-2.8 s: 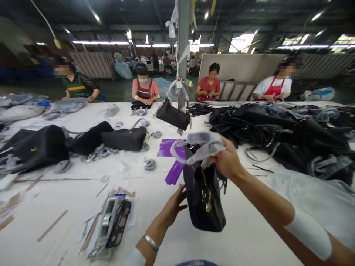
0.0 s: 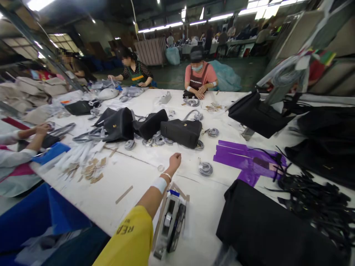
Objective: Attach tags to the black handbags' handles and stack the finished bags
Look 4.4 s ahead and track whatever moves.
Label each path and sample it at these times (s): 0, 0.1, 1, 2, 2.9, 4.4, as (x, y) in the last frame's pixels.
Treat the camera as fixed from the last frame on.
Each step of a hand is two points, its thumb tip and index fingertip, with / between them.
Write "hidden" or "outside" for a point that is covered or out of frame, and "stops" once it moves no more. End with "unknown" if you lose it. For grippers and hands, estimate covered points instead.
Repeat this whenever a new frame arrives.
white protective strip: hidden (178, 161) (195, 188) outside outside outside
left hand: (180, 157)/(181, 155) (177, 151)/(176, 148) (198, 189)/(197, 186) outside outside outside

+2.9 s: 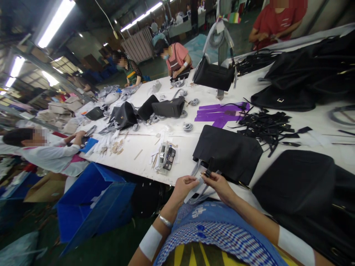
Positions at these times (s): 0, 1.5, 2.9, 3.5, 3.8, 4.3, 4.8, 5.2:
black handbag with wrapped handles: (227, 154) (227, 156) (223, 152) (215, 148) (213, 147) (215, 147) (220, 148) (220, 146)
white protective strip: (199, 183) (201, 183) (199, 177) (194, 168) (193, 166) (197, 165) (203, 167) (209, 160)
left hand: (199, 182)/(197, 180) (201, 183)/(199, 181) (198, 179)/(197, 175) (193, 170)/(194, 167) (192, 168)/(193, 166) (196, 165)/(197, 164) (207, 159)/(206, 159) (210, 148)/(211, 151)
right hand: (204, 176)/(202, 173) (207, 173)/(206, 178) (204, 169)/(206, 174) (198, 163)/(201, 168) (196, 163)/(200, 170) (201, 159)/(200, 162) (209, 158)/(207, 160) (202, 173)/(201, 175)

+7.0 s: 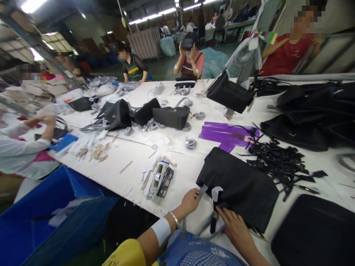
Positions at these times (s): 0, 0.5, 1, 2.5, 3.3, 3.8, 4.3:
black handbag with wrapped handles: (239, 188) (240, 191) (242, 226) (221, 207) stops
white protective strip: (216, 192) (221, 193) (235, 192) hidden hidden hidden hidden
black leather strap tag: hidden hidden hidden (253, 181) (243, 172) (241, 167) (238, 171)
left hand: (199, 198)/(200, 192) (205, 194)/(206, 182) (198, 171)/(203, 163) (255, 178)/(249, 171) (228, 164)/(224, 160) (232, 173)/(232, 172) (229, 177)/(228, 172)
right hand: (230, 225)/(217, 208) (232, 216)/(223, 206) (296, 187)/(283, 195) (258, 185)/(248, 185) (259, 183)/(252, 180) (248, 176)/(242, 176) (245, 179)/(241, 176)

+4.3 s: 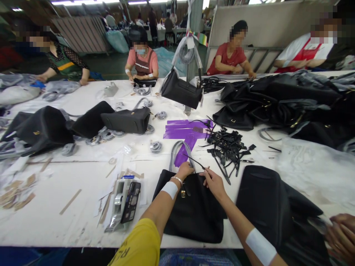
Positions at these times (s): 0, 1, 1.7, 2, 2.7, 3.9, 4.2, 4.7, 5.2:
black handbag with wrapped handles: (190, 207) (189, 217) (190, 215) (189, 218) (188, 225) stops
black leather strap tag: (200, 165) (210, 187) (202, 184) (200, 184) (196, 188) (194, 189) stops
left hand: (195, 171)/(194, 167) (203, 177)/(207, 177) (190, 181)/(194, 181) (182, 183)/(183, 181) (191, 187)/(188, 189) (190, 189)/(191, 184) (192, 190)/(191, 186) (195, 192)/(193, 188) (192, 189)/(192, 184)
right hand: (206, 171)/(203, 169) (211, 189)/(207, 186) (202, 185)/(198, 183) (204, 190)/(202, 182) (193, 190)/(190, 188) (198, 192)/(193, 188) (198, 193)/(192, 190) (199, 193)/(193, 192) (198, 192)/(194, 186)

